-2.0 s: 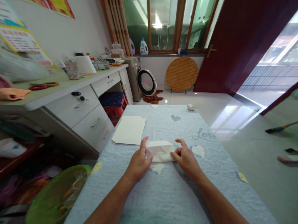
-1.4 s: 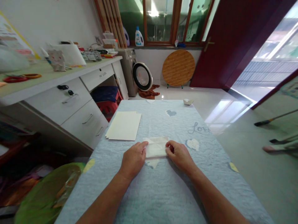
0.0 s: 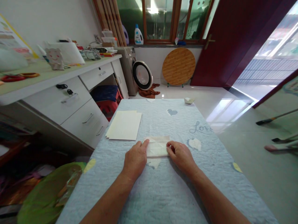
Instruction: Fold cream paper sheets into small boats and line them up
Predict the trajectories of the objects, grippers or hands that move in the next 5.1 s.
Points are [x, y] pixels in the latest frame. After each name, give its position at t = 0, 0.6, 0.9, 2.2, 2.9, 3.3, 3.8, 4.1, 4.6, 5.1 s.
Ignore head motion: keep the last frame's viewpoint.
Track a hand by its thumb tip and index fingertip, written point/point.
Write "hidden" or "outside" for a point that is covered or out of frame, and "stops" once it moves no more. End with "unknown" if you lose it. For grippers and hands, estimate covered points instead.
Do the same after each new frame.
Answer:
left hand: [143, 148]/[147, 141] [142, 148]/[146, 140] [142, 149]/[146, 140] [150, 151]/[156, 146] [154, 154]/[160, 149] [158, 156]/[162, 149] [161, 161]/[159, 145] [160, 159]/[157, 144] stops

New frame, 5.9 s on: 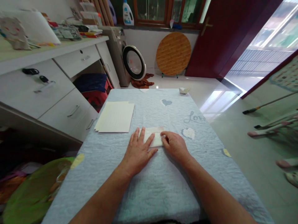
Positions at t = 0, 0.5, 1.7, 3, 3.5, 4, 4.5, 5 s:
left hand: [156, 148]/[155, 135] [151, 143]/[152, 134] [148, 143]/[151, 146] [139, 164]/[143, 149] [136, 162]/[139, 151] [145, 149]/[145, 132] [142, 148]/[147, 134] [139, 150]/[149, 136]
right hand: [164, 138]/[161, 136] [164, 138]/[161, 137] [154, 144]/[153, 142] [153, 160]/[148, 150] [169, 155]/[164, 150] [159, 149]/[154, 133] [159, 148]/[153, 138] [156, 150]/[153, 138]

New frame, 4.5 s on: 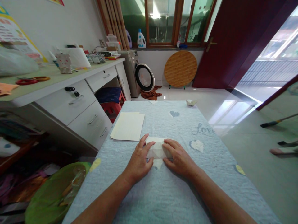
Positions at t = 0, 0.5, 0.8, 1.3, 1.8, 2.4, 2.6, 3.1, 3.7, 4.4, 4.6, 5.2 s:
creased cream paper sheet: [158, 147] [158, 148] [158, 148] [161, 154] [159, 159] [161, 155] [161, 154] [160, 155] [158, 152] [161, 153] [159, 155] [153, 144]
left hand: [150, 157]/[155, 143] [147, 159]/[157, 145] [151, 155]/[158, 152] [149, 147]/[150, 145] [150, 149]/[153, 147] [150, 151]/[153, 146] [154, 154]/[157, 149] [161, 170]/[161, 152] [148, 159]/[159, 151] [149, 153]/[156, 149] [154, 157]/[160, 154] [152, 142]/[149, 137]
right hand: [166, 158]/[161, 148] [163, 160]/[161, 148] [164, 158]/[159, 149] [168, 148]/[168, 149] [169, 150]/[167, 142] [172, 147]/[170, 140] [172, 147]/[169, 141] [165, 158]/[162, 152] [166, 158]/[163, 151] [173, 154]/[171, 155] [169, 156]/[166, 159] [168, 150]/[166, 150]

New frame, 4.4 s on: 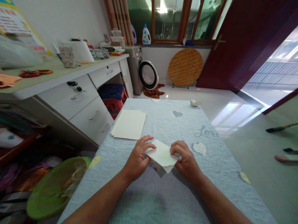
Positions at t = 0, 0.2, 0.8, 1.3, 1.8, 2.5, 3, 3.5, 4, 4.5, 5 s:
creased cream paper sheet: [162, 155] [160, 157] [154, 145] [154, 148] [165, 144] [163, 145] [162, 152] [161, 148] [162, 149] [164, 149] [160, 153]
left hand: [150, 154]/[157, 150] [154, 158]/[161, 155] [154, 143]/[151, 137] [153, 142]/[143, 128] [153, 145]/[156, 138] [157, 153]/[158, 139] [152, 155]/[159, 149] [156, 158]/[157, 161] [153, 154]/[158, 155] [153, 150]/[154, 147] [150, 159]/[155, 160]
right hand: [174, 157]/[172, 157] [170, 158]/[167, 161] [170, 152]/[167, 152] [168, 156]/[162, 152] [175, 147]/[170, 145] [169, 156]/[159, 143] [166, 166]/[162, 158] [163, 162]/[165, 167] [173, 163]/[165, 159] [174, 152]/[171, 153] [171, 159]/[166, 161]

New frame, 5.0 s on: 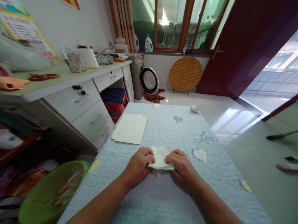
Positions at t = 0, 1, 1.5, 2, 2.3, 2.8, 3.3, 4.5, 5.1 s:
left hand: [150, 165]/[156, 165] [151, 157]/[149, 161] [150, 158]/[155, 149] [156, 164]/[160, 160] [155, 166]/[161, 159] [150, 170]/[155, 168] [148, 171]/[156, 165] [151, 163]/[151, 152] [151, 160]/[156, 158]
right hand: [171, 165]/[166, 167] [167, 154]/[170, 162] [166, 155]/[170, 162] [169, 157]/[164, 153] [159, 173]/[155, 154] [157, 173]/[161, 152] [159, 189]/[154, 163] [171, 162]/[169, 143] [176, 159]/[171, 162]

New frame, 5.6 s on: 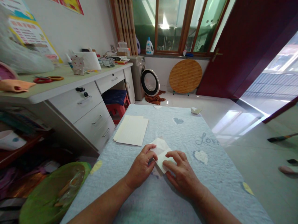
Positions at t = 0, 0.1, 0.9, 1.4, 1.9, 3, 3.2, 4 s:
left hand: [152, 162]/[157, 162] [152, 164]/[158, 163] [153, 159]/[155, 160] [158, 166]/[162, 165] [153, 169]/[159, 165] [153, 167]/[155, 168] [155, 164]/[156, 165] [158, 157]/[149, 138]
right hand: [169, 169]/[164, 167] [166, 168]/[164, 172] [168, 159]/[166, 153] [169, 159]/[167, 157] [169, 158]/[168, 160] [177, 162]/[174, 150] [170, 161]/[172, 147] [172, 159]/[172, 147]

